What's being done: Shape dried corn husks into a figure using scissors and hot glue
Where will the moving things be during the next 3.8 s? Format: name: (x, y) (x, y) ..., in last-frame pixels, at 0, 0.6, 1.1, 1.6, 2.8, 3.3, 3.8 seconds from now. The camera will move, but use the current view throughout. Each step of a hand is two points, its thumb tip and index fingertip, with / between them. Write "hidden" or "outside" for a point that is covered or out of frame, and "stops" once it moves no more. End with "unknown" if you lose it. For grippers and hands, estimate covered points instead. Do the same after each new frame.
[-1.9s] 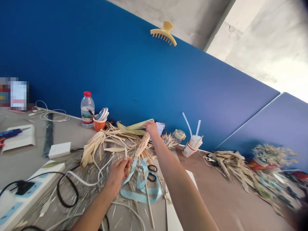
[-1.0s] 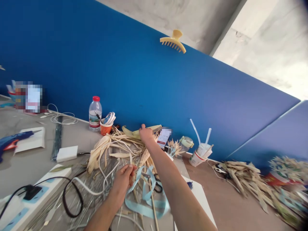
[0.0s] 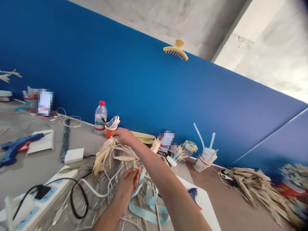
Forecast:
bunch of dried corn husks: (104, 153) (116, 118) (157, 153) (151, 165) (150, 175) (149, 171) (153, 172)
left hand: (138, 168)/(138, 174) (137, 167)/(138, 173) (145, 170)/(145, 170) unknown
right hand: (115, 138)/(111, 137) (129, 120)/(128, 121) (161, 148)/(163, 150) (155, 169)/(154, 169) (163, 173)/(160, 173) (154, 167)/(154, 173) (161, 171)/(162, 173)

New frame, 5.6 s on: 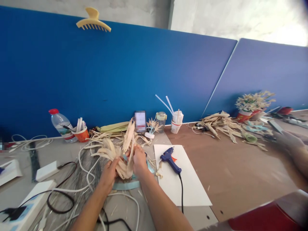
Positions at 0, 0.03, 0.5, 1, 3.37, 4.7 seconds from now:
bunch of dried corn husks: (115, 157) (114, 157) (118, 158) (110, 155) (112, 154) (116, 146)
broad dried husk piece: hidden hidden (147, 150) (135, 135) (136, 154) (140, 145)
left hand: (120, 156)/(121, 158) (120, 156)/(121, 158) (117, 155)/(120, 161) (106, 151)/(110, 154) (117, 154)/(115, 163) (127, 161)/(122, 163)
right hand: (134, 144)/(133, 148) (136, 144)/(135, 147) (153, 141)/(154, 141) (131, 145)/(128, 144) (120, 154)/(122, 153) (123, 153)/(122, 154)

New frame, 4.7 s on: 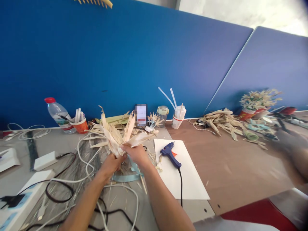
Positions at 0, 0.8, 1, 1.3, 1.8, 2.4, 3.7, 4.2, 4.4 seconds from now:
bunch of dried corn husks: (115, 139) (104, 121) (102, 117) (92, 134) stops
broad dried husk piece: (140, 139) (127, 112) (125, 108) (138, 126) (109, 141) (126, 139) (117, 147) (120, 150) (116, 149)
small rolled husk strip: hidden (102, 142) (96, 142) (95, 142) (95, 142) (103, 142) (110, 144) (113, 145) (103, 143)
left hand: (126, 154)/(121, 157) (105, 148)/(107, 144) (102, 147)/(102, 142) (101, 147)/(100, 142) (100, 147)/(97, 146) (106, 148)/(106, 145) (112, 151)/(111, 150) (115, 153)/(115, 150) (107, 150)/(107, 146)

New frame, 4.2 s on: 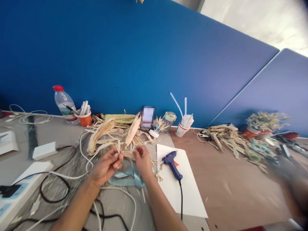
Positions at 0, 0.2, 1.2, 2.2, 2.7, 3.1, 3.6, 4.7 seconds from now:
broad dried husk piece: (128, 154) (123, 153) (130, 155) (136, 154) stops
small rolled husk strip: (119, 146) (109, 142) (100, 140) (102, 140) (103, 141) (111, 143) (118, 148) (111, 147)
light blue ribbon: (129, 178) (129, 178) (140, 170) (139, 178) stops
left hand: (120, 155)/(121, 152) (112, 151)/(112, 146) (106, 148)/(105, 143) (106, 148)/(104, 144) (107, 148)/(106, 144) (114, 150)/(114, 147) (121, 153)/(118, 155) (118, 150)/(115, 153)
right hand: (135, 151)/(135, 149) (133, 155)/(135, 144) (118, 175)/(117, 175) (114, 188)/(112, 188) (121, 181)/(120, 184) (127, 158)/(127, 160) (128, 156)/(127, 153) (128, 154)/(128, 151)

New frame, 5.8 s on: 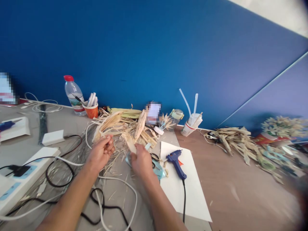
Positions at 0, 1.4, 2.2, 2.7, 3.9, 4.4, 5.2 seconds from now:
broad dried husk piece: (129, 142) (124, 168) stops
small rolled husk strip: (103, 135) (107, 136) (119, 138) (120, 139) (119, 141) (118, 140) (116, 139)
small flat pale husk strip: hidden (140, 146) (136, 143) (130, 142) (127, 144) (126, 143) (124, 140)
black-handled scissors: (154, 160) (154, 160) (154, 160) (154, 160) (132, 170) (134, 167) (131, 146)
left hand: (112, 137)/(112, 137) (115, 139)/(116, 137) (123, 143)/(126, 145) (128, 146)/(125, 148) (126, 147)/(127, 149) unknown
right hand: (133, 154)/(133, 145) (145, 147)/(142, 143) (143, 145)/(138, 143) (140, 145)/(140, 140) (137, 163)/(137, 163) (144, 160)/(143, 159) (142, 143)/(143, 140)

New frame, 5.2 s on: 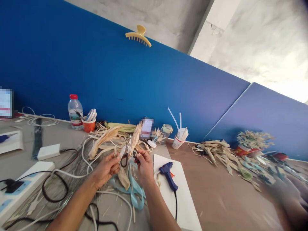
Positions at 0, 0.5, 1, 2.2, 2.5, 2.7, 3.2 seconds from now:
small rolled husk strip: (116, 151) (115, 151) (116, 150) (119, 152) (123, 158) stops
small flat pale husk strip: (122, 152) (122, 150) (122, 149) (127, 153) (130, 164) (129, 162) (128, 162)
black-handled scissors: (128, 157) (123, 165) (122, 166) (143, 156) (142, 156) (139, 158) (139, 157)
left hand: (122, 157)/(120, 158) (122, 157)/(124, 155) (123, 157)/(124, 155) (126, 158)/(123, 160) (129, 163)/(126, 166) (128, 162)/(125, 165) (127, 162)/(123, 165)
right hand: (138, 155)/(139, 152) (134, 162)/(133, 156) (122, 168)/(122, 161) (139, 155)/(138, 153) (138, 158)/(141, 151) (135, 161)/(137, 153) (135, 161)/(137, 153)

